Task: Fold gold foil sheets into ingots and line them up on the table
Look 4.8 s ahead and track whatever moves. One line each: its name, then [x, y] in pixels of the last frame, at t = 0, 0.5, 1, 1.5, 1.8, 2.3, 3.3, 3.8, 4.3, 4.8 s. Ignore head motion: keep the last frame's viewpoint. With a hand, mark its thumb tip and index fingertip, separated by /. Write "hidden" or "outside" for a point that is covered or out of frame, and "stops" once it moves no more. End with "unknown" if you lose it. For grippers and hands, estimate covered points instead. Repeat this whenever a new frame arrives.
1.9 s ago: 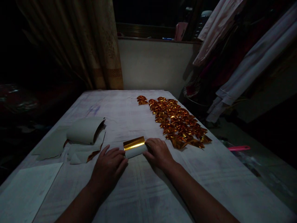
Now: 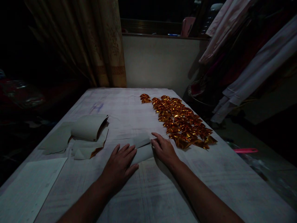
left hand: [136, 165]/[137, 151] [136, 165]/[137, 151] [135, 161]/[136, 155] [135, 159]/[139, 148] [142, 170]/[145, 155] [143, 170]/[144, 154] [143, 169]/[144, 151] [143, 169]/[143, 153] [146, 167]/[147, 151] [131, 172]/[133, 156]
right hand: [153, 141]/[149, 134] [153, 153]/[148, 149] [149, 151]/[147, 151] [147, 146]/[148, 147] [147, 144]/[148, 146] [147, 142]/[149, 145] [145, 155]/[141, 146] [149, 159]/[148, 144] [143, 162]/[142, 146] [143, 163]/[142, 147]

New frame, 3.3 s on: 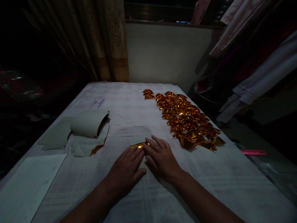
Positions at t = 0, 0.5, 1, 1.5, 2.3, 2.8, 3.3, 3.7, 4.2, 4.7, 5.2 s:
left hand: [145, 169]/[147, 151] [145, 169]/[146, 152] [148, 167]/[150, 151] [132, 171]/[134, 154] [131, 168]/[134, 154] [138, 164]/[141, 158] [138, 155]/[136, 156] [136, 155]/[136, 154] [136, 154]/[135, 155] [133, 151]/[132, 153] [135, 148]/[131, 153]
right hand: [147, 155]/[144, 145] [151, 158]/[151, 143] [145, 161]/[144, 145] [145, 162]/[144, 145] [149, 158]/[148, 142] [143, 155]/[139, 153] [142, 155]/[138, 148] [139, 151]/[138, 150] [138, 156]/[136, 152] [139, 148]/[138, 149] [140, 145]/[140, 147]

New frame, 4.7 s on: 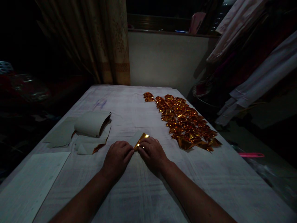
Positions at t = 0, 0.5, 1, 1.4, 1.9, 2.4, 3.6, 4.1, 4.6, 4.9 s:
left hand: [133, 150]/[132, 152] [135, 148]/[131, 152] [134, 147]/[131, 151] [134, 148]/[131, 151] [133, 148]/[131, 150] [136, 146]/[132, 148] [138, 155]/[140, 149] [136, 153]/[135, 150] [133, 152]/[139, 149] [135, 157]/[142, 151]
right hand: [138, 148]/[138, 149] [139, 145]/[140, 147] [139, 145]/[139, 147] [140, 145]/[140, 147] [140, 146]/[140, 146] [143, 145]/[143, 146] [147, 143]/[145, 138] [150, 147]/[144, 140] [141, 152]/[140, 151] [144, 152]/[142, 151]

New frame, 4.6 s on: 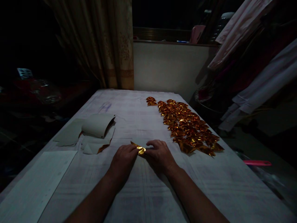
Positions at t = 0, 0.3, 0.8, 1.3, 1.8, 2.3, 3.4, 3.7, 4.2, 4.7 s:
left hand: [136, 154]/[141, 151] [137, 159]/[144, 153] [138, 158]/[145, 151] [138, 160]/[146, 152] [139, 159]/[145, 153] [140, 160]/[145, 153] [138, 161]/[145, 156] [139, 161]/[144, 156] [133, 151]/[137, 146] [136, 153]/[138, 149]
right hand: [143, 155]/[143, 153] [146, 155]/[144, 153] [147, 150]/[148, 152] [146, 148]/[148, 152] [148, 148]/[148, 150] [145, 147]/[147, 149] [146, 149]/[148, 149] [151, 149]/[148, 149] [143, 158]/[141, 152] [144, 157]/[142, 152]

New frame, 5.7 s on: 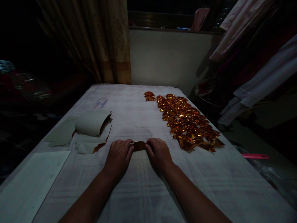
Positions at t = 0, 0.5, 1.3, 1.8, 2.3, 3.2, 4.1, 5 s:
gold foil sheet with grey paper backing: [139, 146] [139, 146] [138, 145] [137, 146] [139, 145] [138, 146] [140, 146] [138, 152]
left hand: [132, 147]/[133, 144] [131, 147]/[132, 146] [127, 146]/[129, 143] [125, 148]/[128, 137] [136, 163]/[135, 146] [128, 158]/[132, 146] [133, 152]/[136, 149] [131, 147]/[130, 143]
right hand: [147, 145]/[146, 146] [147, 144]/[145, 146] [143, 158]/[142, 144] [142, 159]/[142, 143] [142, 158]/[142, 143] [141, 157]/[140, 143] [145, 157]/[144, 144] [147, 157]/[144, 147]

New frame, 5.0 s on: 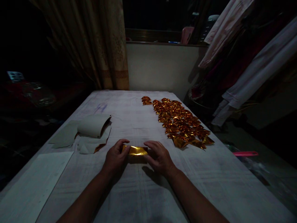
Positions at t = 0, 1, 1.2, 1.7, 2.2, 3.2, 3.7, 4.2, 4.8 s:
gold foil sheet with grey paper backing: [136, 151] [138, 148] [139, 147] [141, 145] [141, 147] [140, 148] [140, 148] [140, 148] [143, 149]
left hand: [129, 146]/[129, 143] [132, 148]/[130, 135] [133, 148]/[134, 142] [136, 152]/[140, 146] [136, 155]/[139, 148] [139, 156]/[141, 149] [140, 157]/[141, 149] [139, 157]/[141, 147] [132, 157]/[139, 145]
right hand: [145, 154]/[142, 145] [145, 155]/[140, 147] [147, 155]/[140, 151] [142, 156]/[142, 155] [143, 158]/[142, 155] [144, 153]/[146, 155] [144, 153]/[146, 155] [145, 153]/[146, 154] [157, 148]/[151, 141]

